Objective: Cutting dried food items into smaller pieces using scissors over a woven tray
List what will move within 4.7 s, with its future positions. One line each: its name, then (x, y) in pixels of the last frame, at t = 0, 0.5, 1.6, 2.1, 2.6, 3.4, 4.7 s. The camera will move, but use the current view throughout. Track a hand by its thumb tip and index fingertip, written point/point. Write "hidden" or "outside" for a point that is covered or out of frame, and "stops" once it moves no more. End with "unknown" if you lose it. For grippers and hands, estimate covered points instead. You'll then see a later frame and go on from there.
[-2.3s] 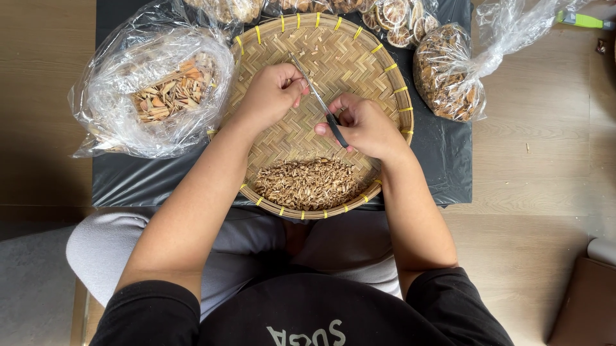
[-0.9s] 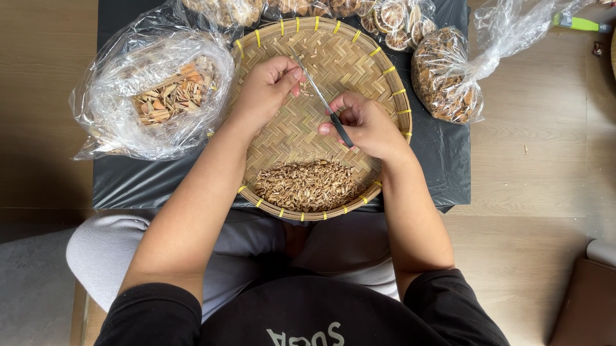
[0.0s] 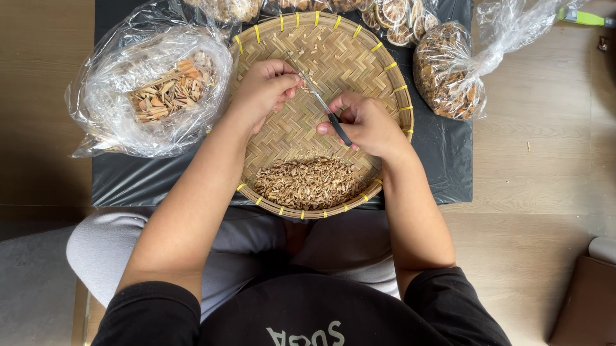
black-handled scissors: (327, 110) (331, 107) (328, 111) (331, 107) (329, 110) (327, 112) (335, 98)
left hand: (299, 81)/(300, 83) (299, 75)/(296, 80) (303, 78)/(304, 83) (300, 69)/(299, 75) (299, 72)/(299, 77) (298, 78)/(300, 87) (274, 59)/(282, 57)
right hand: (317, 130)/(330, 119) (318, 129)/(334, 113) (317, 132)/(333, 117) (317, 127)/(334, 114) (315, 132)/(332, 116) (316, 132)/(333, 121) (322, 117)/(340, 100)

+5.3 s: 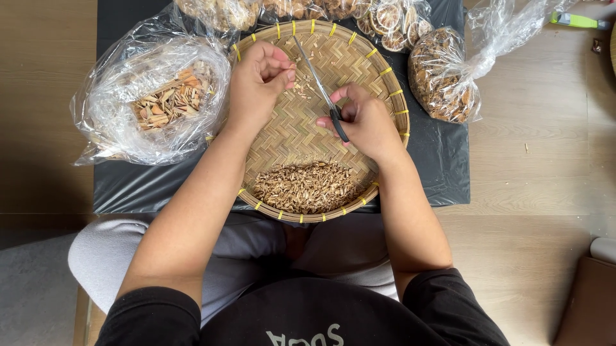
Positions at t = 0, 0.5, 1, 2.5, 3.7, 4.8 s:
small tan dried root sliver: (294, 67) (296, 72) (300, 80) stops
left hand: (292, 74)/(287, 63) (293, 75)/(288, 66) (298, 83)/(294, 76) (297, 87)/(296, 83) stops
right hand: (316, 124)/(332, 104) (314, 130)/(333, 92) (312, 132)/(330, 104) (313, 134)/(332, 120) stops

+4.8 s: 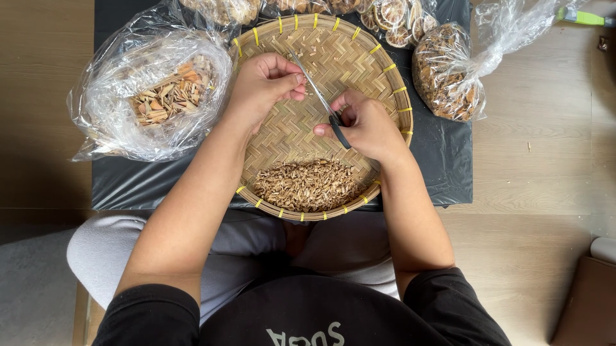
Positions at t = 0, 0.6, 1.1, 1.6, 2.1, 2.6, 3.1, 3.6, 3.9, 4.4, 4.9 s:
left hand: (304, 79)/(301, 74) (301, 85)/(301, 82) (298, 78)/(293, 70) (301, 81)/(292, 74) (299, 84)/(294, 78) (294, 81)/(291, 73) (299, 79)/(289, 74) (294, 84)/(288, 78) (294, 86)/(290, 80) stops
right hand: (314, 132)/(333, 117) (314, 132)/(334, 123) (316, 129)/(333, 118) (314, 134)/(334, 118) (315, 134)/(334, 124) (316, 132)/(334, 119) (315, 136)/(334, 120) (314, 136)/(335, 123) (315, 135)/(335, 126) stops

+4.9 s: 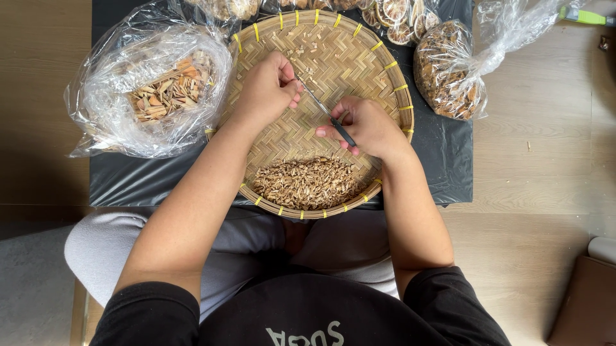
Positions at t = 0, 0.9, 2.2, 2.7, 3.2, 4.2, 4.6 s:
black-handled scissors: (328, 114) (425, 59) (426, 63) (420, 63) (407, 58) (396, 66) (395, 63)
left hand: (294, 84)/(293, 80) (325, 101)/(326, 92) (337, 66)/(334, 48) (296, 75)/(296, 61) (162, 89)/(172, 76) (147, 127)/(153, 118) (146, 109)/(145, 103)
right hand: (315, 133)/(335, 126) (400, 61)/(416, 61) (403, 68)/(415, 69) (397, 68)/(410, 68) (377, 77)/(403, 65) (376, 84)/(396, 77) (375, 83)/(394, 77)

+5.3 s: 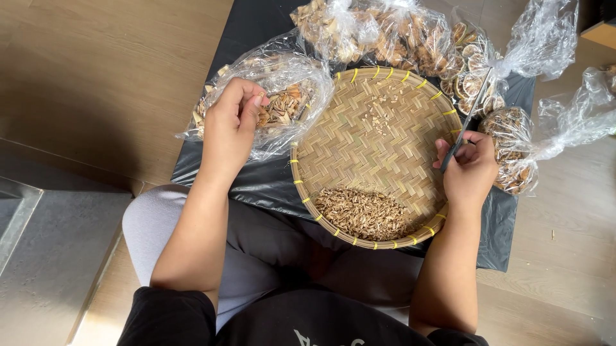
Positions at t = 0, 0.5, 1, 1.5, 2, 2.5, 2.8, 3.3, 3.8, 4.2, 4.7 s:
black-handled scissors: (463, 131) (461, 133) (415, 140) (401, 146) (397, 154) (402, 154) (400, 153) (407, 149) (402, 154) stops
small tan dried root sliver: (266, 98) (322, 128) (397, 112) (390, 118) (383, 123) (384, 123) (382, 125) (381, 119) (383, 119) (385, 115) (386, 120)
left hand: (255, 97)/(262, 99) (318, 129)/(321, 124) (396, 113)/(397, 107) (390, 119)/(390, 116) (382, 123)/(384, 121) (382, 126)/(380, 121) (379, 125)/(381, 123) (380, 121)/(379, 118) (382, 122)/(381, 118) (382, 116)/(382, 114) (385, 123)/(383, 119)
right hand: (441, 142)/(461, 137) (439, 142)/(461, 137) (394, 157)/(423, 140) (386, 169)/(408, 150) (384, 170)/(402, 156) (387, 165)/(404, 161) (389, 164)/(401, 161) (394, 159)/(405, 159) (388, 166)/(400, 159) stops

